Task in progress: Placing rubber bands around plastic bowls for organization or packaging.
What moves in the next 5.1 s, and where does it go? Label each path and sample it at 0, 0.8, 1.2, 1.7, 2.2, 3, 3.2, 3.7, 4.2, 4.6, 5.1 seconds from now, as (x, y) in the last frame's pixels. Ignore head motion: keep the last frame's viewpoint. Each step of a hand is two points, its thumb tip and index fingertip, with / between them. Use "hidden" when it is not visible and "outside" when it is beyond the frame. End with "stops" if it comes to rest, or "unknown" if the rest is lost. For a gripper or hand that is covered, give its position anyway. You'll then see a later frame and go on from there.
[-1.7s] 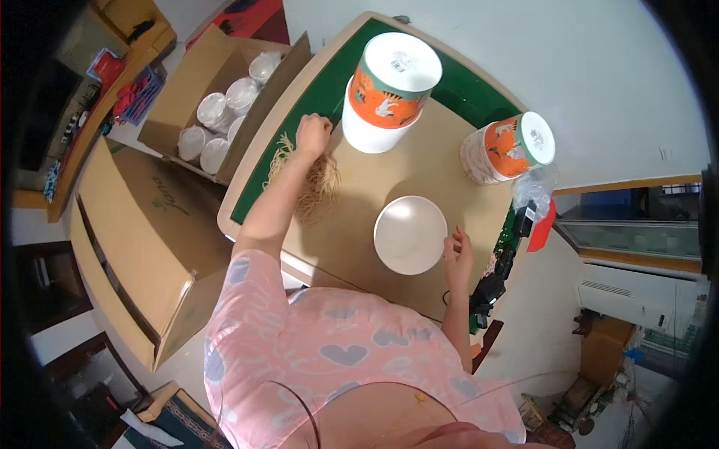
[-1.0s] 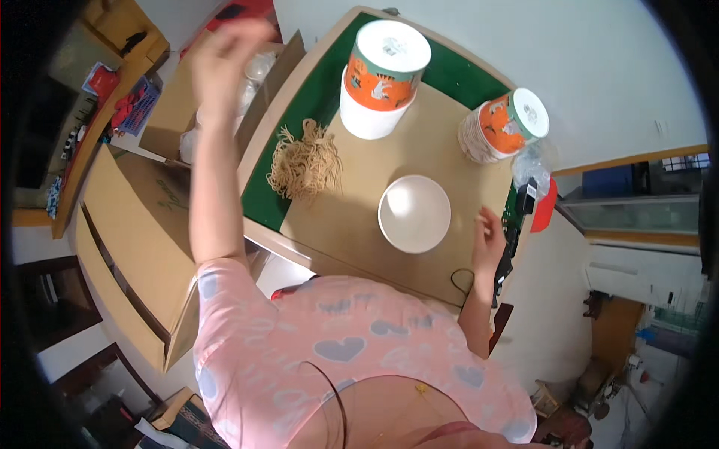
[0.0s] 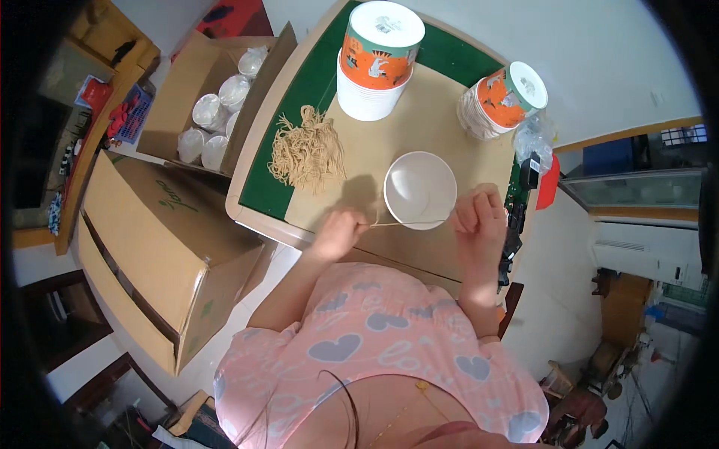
orange paper bucket with white interior: (420, 190) (420, 190) (420, 190) (420, 190) (420, 190) (408, 163) (404, 167) (404, 159) stops
tan cord: (402, 223) (407, 248) (415, 247) (409, 244) (410, 243) (426, 185) stops
left hand: (361, 228)/(361, 225) (403, 237)/(388, 259) (414, 241)/(401, 253) (409, 233)/(396, 249) (409, 243)/(405, 246) (409, 191)/(410, 183) (413, 192)/(419, 183) (411, 185)/(415, 177) (413, 185)/(421, 175) (415, 186)/(422, 177) (419, 187)/(425, 179)
right hand: (480, 197)/(478, 198) (414, 256)/(417, 251) (415, 252)/(418, 246) (415, 250)/(417, 246) (417, 249)/(416, 246) (430, 192)/(434, 190) (430, 187)/(434, 185) stops

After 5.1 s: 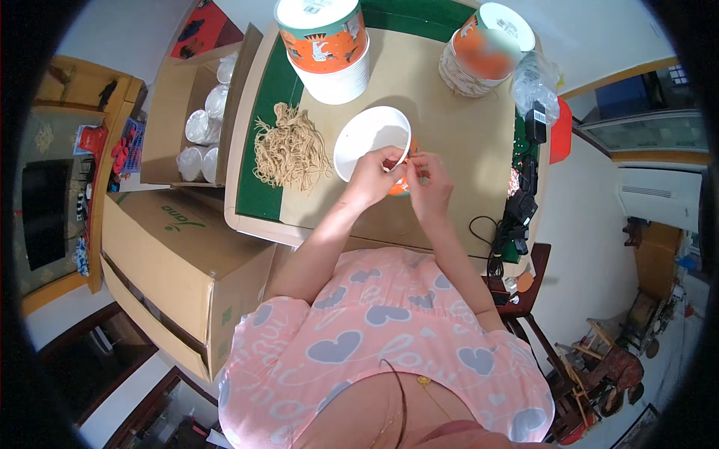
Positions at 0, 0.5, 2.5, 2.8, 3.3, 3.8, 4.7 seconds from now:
orange paper bucket with white interior: (375, 143) (370, 146) (383, 161) (378, 158) (374, 156) (381, 161) (380, 167)
tan cord: (404, 162) (410, 164) (411, 181) (419, 180) (421, 181) (426, 184) (428, 184)
left hand: (401, 167)/(407, 157) (401, 164)/(402, 163) (417, 174)/(416, 183) (418, 176)/(416, 177) (417, 181)/(413, 178) (420, 188)/(419, 183) (421, 183)/(421, 185)
right hand: (409, 165)/(415, 163) (415, 169)/(416, 161) (412, 185)/(413, 180) (425, 183)/(426, 180) (430, 182)/(430, 184) (432, 183)/(431, 182) (437, 184)/(436, 188)

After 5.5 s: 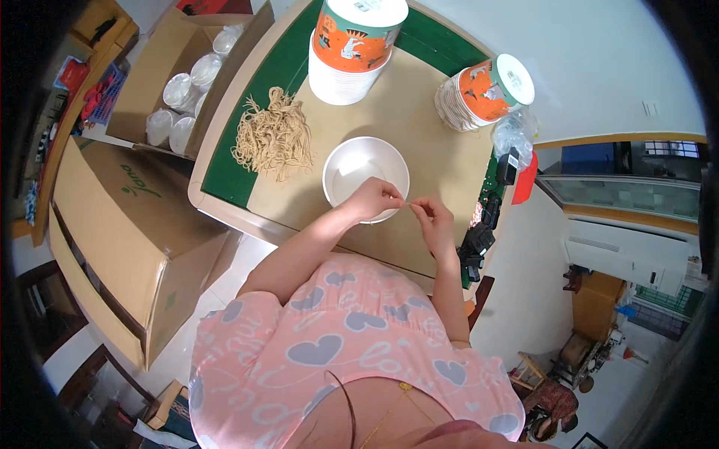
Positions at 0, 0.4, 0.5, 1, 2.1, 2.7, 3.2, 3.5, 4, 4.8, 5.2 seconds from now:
tan cord: (407, 204) (408, 197) (406, 197) (396, 199) (383, 193) stops
left hand: (400, 205)/(398, 204) (402, 202)/(399, 199) (402, 203)/(399, 199) (393, 203)/(390, 199) (380, 192)/(376, 191) (373, 190)/(371, 188) (375, 189)/(372, 188) (381, 197)/(381, 193) (376, 196)/(376, 193) (375, 183)/(371, 187) (380, 183)/(371, 185)
right hand: (416, 207)/(415, 205) (414, 199)/(415, 201) (412, 197)/(413, 197) (401, 203)/(396, 200) (391, 205)/(394, 189) (381, 199)/(385, 190) (383, 202)/(385, 194) (384, 202)/(388, 193) (381, 202)/(386, 196) (382, 201)/(387, 201) (384, 201)/(388, 202)

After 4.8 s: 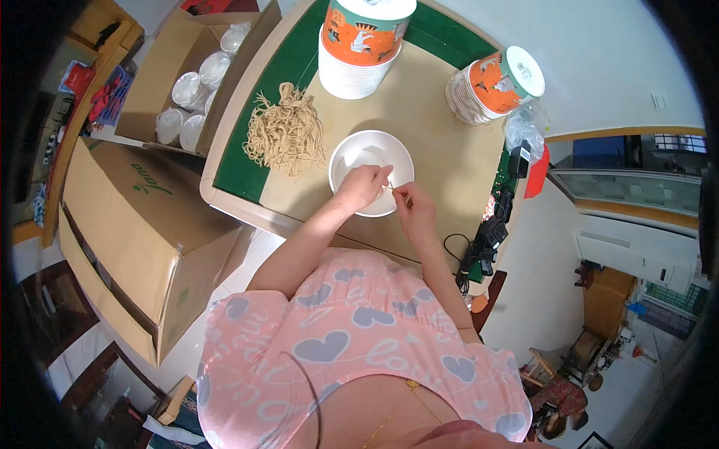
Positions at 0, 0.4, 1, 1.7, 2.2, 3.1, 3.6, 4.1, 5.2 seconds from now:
orange paper bucket with white interior: (371, 169) (371, 170) (375, 164) (380, 166) (405, 168) (402, 132) (385, 136) (412, 133) (403, 132)
tan cord: (390, 187) (392, 185) (407, 187) (418, 200) (377, 188) (399, 201) (380, 137) (397, 144) (388, 148)
left hand: (387, 176)/(383, 180) (392, 176)/(384, 178) (400, 190)/(393, 195) (413, 219)/(407, 227) (373, 171)/(386, 153) (417, 163)/(417, 148) (406, 167)/(402, 159) (391, 180)/(396, 171) (423, 177)/(415, 183)
right hand: (395, 194)/(399, 194) (396, 194)/(400, 195) (414, 189)/(416, 186) (426, 189)/(427, 185) (416, 173)/(412, 162) (384, 256)/(377, 246) (419, 170)/(417, 170) (420, 173)/(419, 174) (426, 185)/(426, 183)

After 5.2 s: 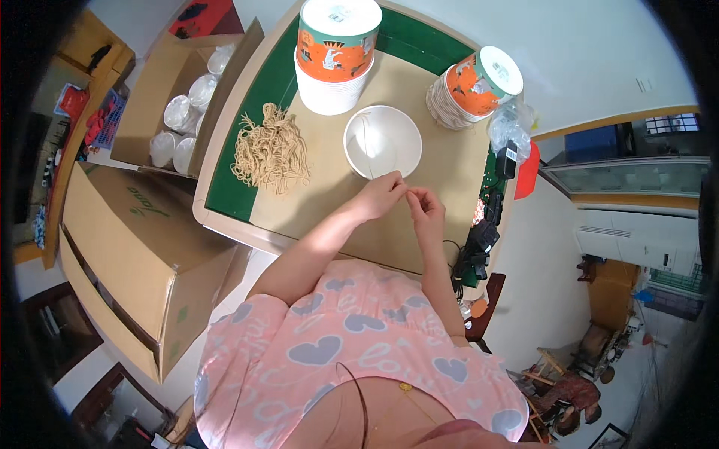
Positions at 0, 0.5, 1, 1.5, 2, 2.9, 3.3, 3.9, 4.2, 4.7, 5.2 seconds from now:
orange paper bucket with white interior: (383, 144) (384, 142) (383, 145) (381, 144) (383, 143) (394, 163) (386, 178) (380, 176) (384, 175) (385, 174) (376, 174)
tan cord: (370, 161) (370, 153) (369, 149) (367, 140) (370, 143) (395, 160) (402, 198) (403, 195) (404, 191) (409, 189) (409, 195)
left hand: (405, 186)/(399, 193) (407, 175)/(404, 173) (400, 174)/(403, 170) (400, 171)/(399, 171) (396, 175)/(394, 172) (401, 201)/(404, 195) (402, 201)/(400, 201) (397, 202)/(403, 200) (401, 209)/(404, 204) (406, 205)/(404, 200) (405, 194)/(404, 196)
right hand: (410, 194)/(409, 192) (415, 184)/(415, 184) (414, 181)/(414, 182) (419, 173)/(421, 167) (404, 174)/(407, 170) (403, 197)/(398, 190) (410, 202)/(411, 200) (413, 186)/(414, 183) (409, 186)/(408, 184) (413, 191)/(414, 189) (414, 199)/(416, 196)

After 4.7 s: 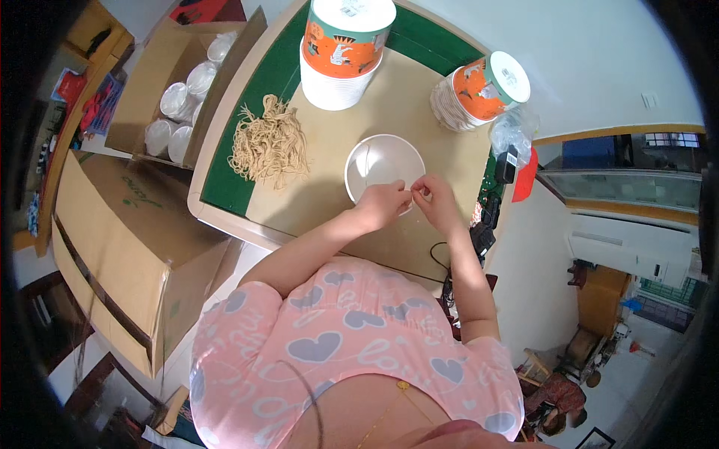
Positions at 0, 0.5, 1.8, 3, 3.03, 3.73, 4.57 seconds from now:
orange paper bucket with white interior: (385, 174) (376, 173) (373, 172) (368, 171) (367, 172) (363, 179) (362, 179)
tan cord: (409, 190) (408, 196) (402, 190) (387, 189) (387, 190) (390, 195) (383, 191)
left hand: (405, 206)/(403, 201) (405, 194)/(404, 197) (403, 194)/(402, 190) (381, 186)/(378, 184) (380, 186)/(378, 183) (384, 194)/(384, 194) (382, 185)/(380, 186)
right hand: (414, 192)/(415, 190) (413, 200)/(416, 197) (409, 192)/(410, 191) (392, 195)/(395, 177) (392, 195)/(396, 177) (392, 199)/(397, 180) (388, 194)/(391, 192)

